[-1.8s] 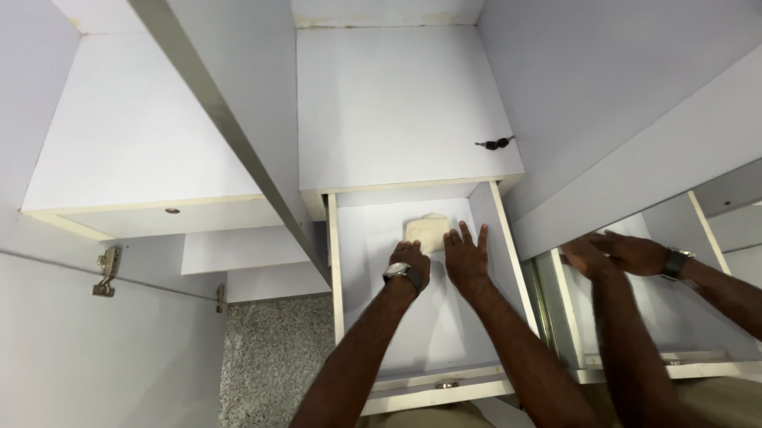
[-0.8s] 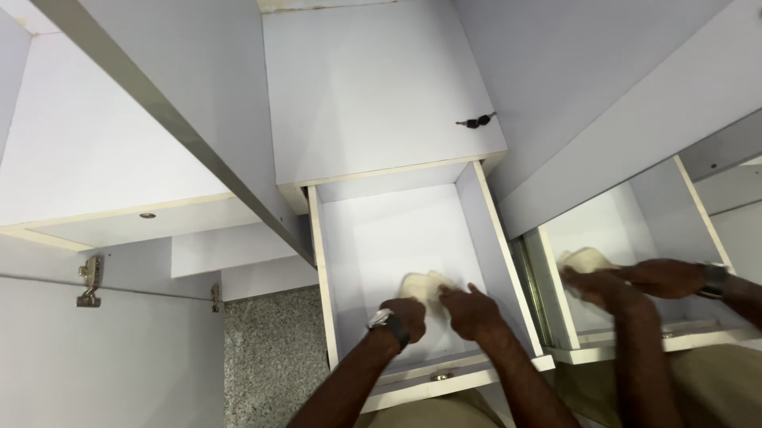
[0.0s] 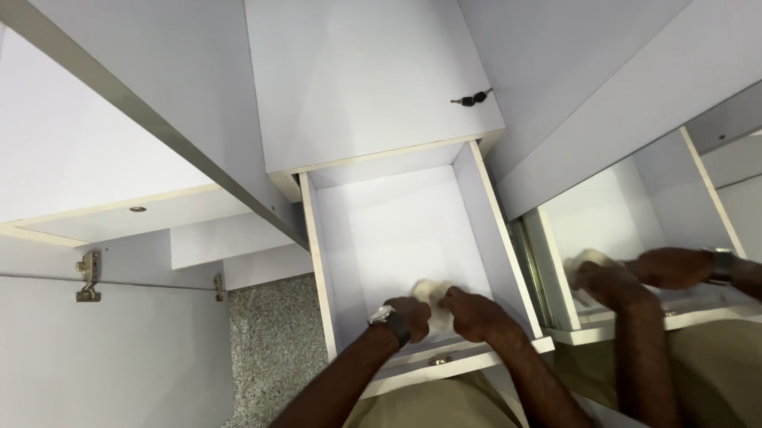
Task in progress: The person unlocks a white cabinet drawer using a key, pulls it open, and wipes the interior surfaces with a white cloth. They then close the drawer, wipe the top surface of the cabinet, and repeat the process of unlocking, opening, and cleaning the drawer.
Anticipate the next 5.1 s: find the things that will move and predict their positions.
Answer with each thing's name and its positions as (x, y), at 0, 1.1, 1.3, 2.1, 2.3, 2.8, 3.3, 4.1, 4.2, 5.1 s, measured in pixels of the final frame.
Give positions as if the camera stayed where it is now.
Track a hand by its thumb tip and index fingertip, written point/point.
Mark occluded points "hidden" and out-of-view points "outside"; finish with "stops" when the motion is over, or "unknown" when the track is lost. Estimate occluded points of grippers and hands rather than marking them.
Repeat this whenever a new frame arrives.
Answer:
cream-white cleaning cloth: (433, 298) (419, 323) (443, 318) (435, 329) (435, 331) (414, 291) (399, 306) (428, 263) (425, 280) hidden
left hand: (414, 326)/(417, 326) (412, 353)/(415, 350) (429, 357)/(428, 357) (422, 351)/(427, 343) (416, 351)/(412, 347) (391, 281)/(390, 268) (404, 336)/(400, 321) (415, 293)/(426, 282) (420, 306)/(424, 289) (430, 346)/(433, 349)
right hand: (464, 319)/(441, 304) (437, 345)/(434, 343) (461, 330)/(467, 334) (455, 337)/(440, 337) (457, 340)/(443, 338) (435, 292)/(423, 271) (436, 328)/(409, 305) (453, 288)/(444, 279) (448, 300)/(441, 296) (450, 333)/(455, 332)

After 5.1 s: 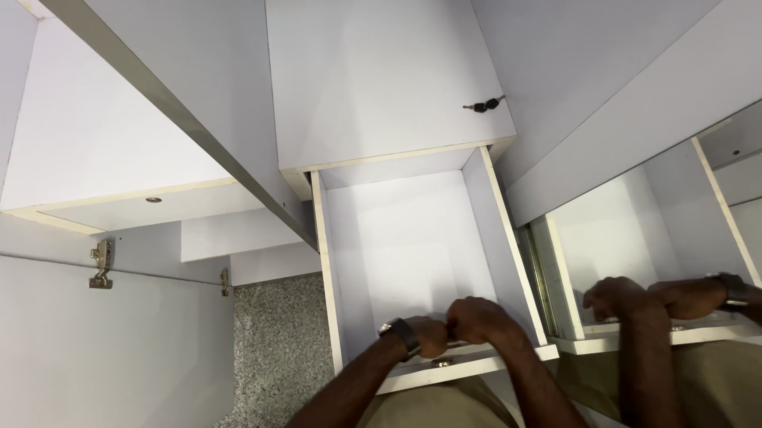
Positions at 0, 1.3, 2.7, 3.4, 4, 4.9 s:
cream-white cleaning cloth: hidden (471, 343) (380, 324) (284, 279) (162, 136) (167, 144)
left hand: (432, 347)/(434, 351) (465, 353)/(463, 343) (365, 337)/(368, 320) (249, 305)/(247, 290) (145, 159)/(113, 131) (376, 389)/(361, 357)
right hand: (452, 336)/(458, 335) (483, 333)/(477, 331) (378, 333)/(372, 322) (285, 283)/(280, 275) (179, 190)/(166, 148) (457, 336)/(481, 306)

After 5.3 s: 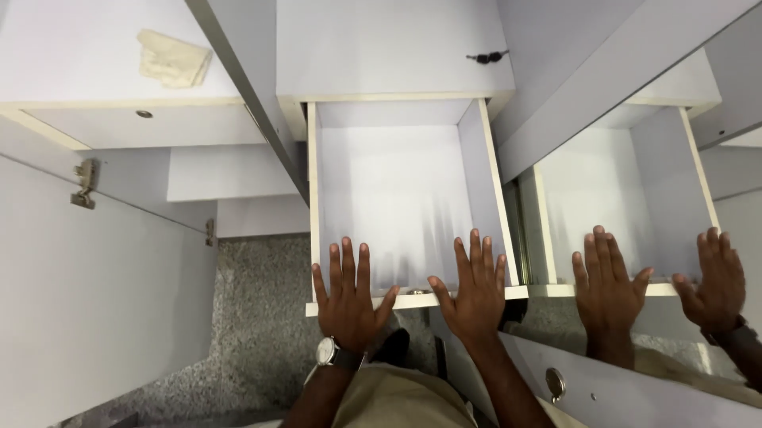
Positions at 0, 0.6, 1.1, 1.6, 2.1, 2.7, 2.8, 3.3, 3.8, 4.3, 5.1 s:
white cabinet drawer: (408, 202) (410, 162) (407, 137) (405, 119) (406, 108) (407, 104) stops
left hand: (396, 292)/(361, 252) (396, 204)/(358, 167) (395, 152)/(354, 112) (397, 129)/(355, 81) (400, 117)/(363, 69) (390, 104)/(367, 75) (385, 107)/(365, 75) (380, 114)/(366, 68) (379, 114)/(363, 67) (377, 118)/(364, 74) (341, 197)/(336, 209)
right hand: (435, 281)/(462, 245) (428, 193)/(458, 160) (426, 142)/(453, 111) (424, 108)/(446, 79) (424, 85)/(438, 80) (423, 84)/(442, 75) (418, 93)/(440, 72) (417, 109)/(439, 70) (414, 105)/(437, 65) (416, 106)/(439, 64) (506, 57)/(501, 47)

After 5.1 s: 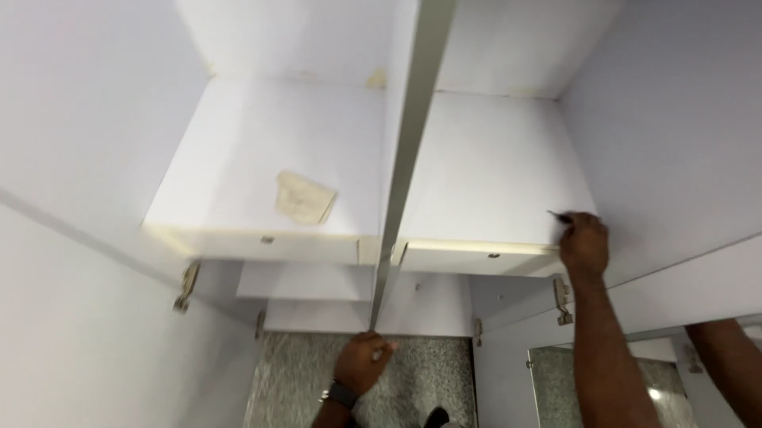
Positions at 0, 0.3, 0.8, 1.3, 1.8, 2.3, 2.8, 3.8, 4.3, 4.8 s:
cream-white cleaning cloth: (305, 199) (305, 199) (305, 199) (305, 199) (305, 199) (305, 199) (305, 199) (330, 234) (340, 206) (366, 161)
bunch of black-headed keys: (564, 219) (535, 250) (407, 325) (225, 384) (137, 309) (50, 240) (35, 219) (113, 191) stops
left hand: (395, 343)/(386, 352) (489, 283)/(487, 274) (413, 332)/(408, 337) (240, 375)/(266, 383) (168, 311)/(181, 304) (107, 255)/(109, 258) (115, 252)/(92, 239) (307, 216)/(313, 205) (318, 220)/(326, 196) (349, 172)/(351, 149)
right hand: (574, 227)/(569, 215) (542, 256)/(539, 250) (420, 325)/(412, 323) (245, 391)/(239, 374) (203, 308)/(200, 301) (128, 238)/(125, 233) (121, 253)/(112, 245) (334, 236)/(335, 216) (325, 220)/(328, 201) (352, 170)/(355, 158)

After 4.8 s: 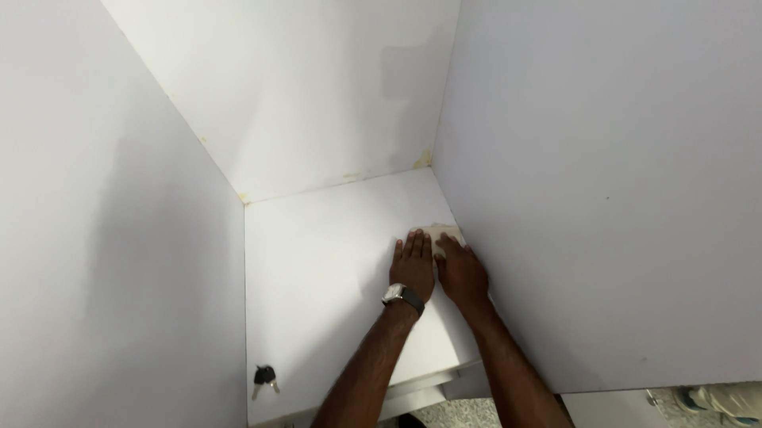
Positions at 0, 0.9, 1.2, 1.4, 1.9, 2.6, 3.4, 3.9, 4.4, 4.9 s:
cream-white cleaning cloth: (438, 241) (309, 241) (310, 254) (334, 247) (458, 232) (366, 269) (443, 330) (399, 351) (248, 371) (292, 370)
bunch of black-headed keys: (264, 378) (264, 378) (264, 378) (264, 378) (264, 378) (264, 378) (264, 378) (264, 378) (237, 347) (264, 362)
left hand: (429, 257)/(425, 233) (320, 259)/(302, 243) (319, 272)/(301, 259) (345, 263)/(327, 251) (453, 247)/(447, 228) (359, 291)/(354, 276) (438, 353)/(441, 340) (381, 378)/(391, 366) (261, 410)/(244, 388) (307, 399)/(293, 379)
right hand: (439, 256)/(437, 243) (316, 257)/(304, 239) (321, 274)/(303, 257) (343, 267)/(328, 249) (458, 248)/(455, 229) (361, 279)/(365, 256) (447, 350)/(452, 316) (397, 366)/(402, 328) (251, 393)/(247, 352) (304, 390)/(287, 356)

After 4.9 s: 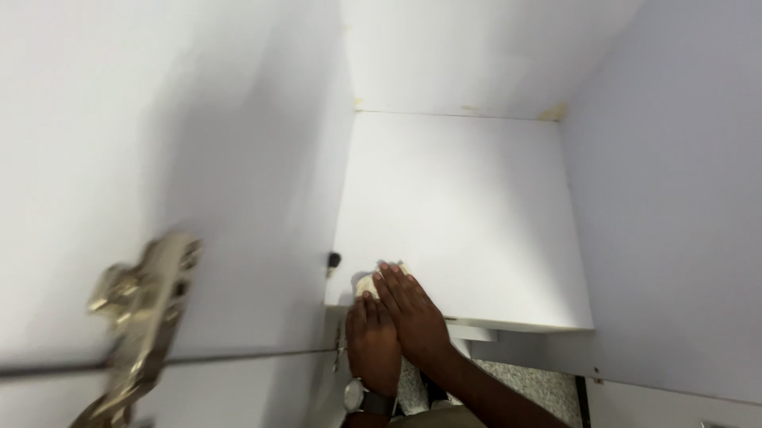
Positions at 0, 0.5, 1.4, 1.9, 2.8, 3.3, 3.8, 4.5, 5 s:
cream-white cleaning cloth: (375, 287) (601, 324) (702, 261) (590, 264) (621, 276) (602, 242) stops
bunch of black-headed keys: (333, 262) (333, 262) (333, 262) (333, 262) (333, 262) (356, 273) (367, 296) (385, 330) (382, 382)
left hand: (386, 316)/(375, 296) (532, 355)/(536, 331) (571, 271)/(593, 250) (490, 284)/(503, 263) (527, 299)/(546, 284) (382, 291)/(371, 263) (399, 282)/(392, 275) (423, 336)/(418, 326) (392, 410)/(390, 390)
right hand: (386, 308)/(377, 274) (551, 358)/(557, 318) (608, 282)/(612, 248) (534, 281)/(523, 251) (558, 294)/(574, 268) (554, 255)/(572, 234) (545, 263)/(560, 234) (506, 307)/(505, 275) (400, 405)/(390, 393)

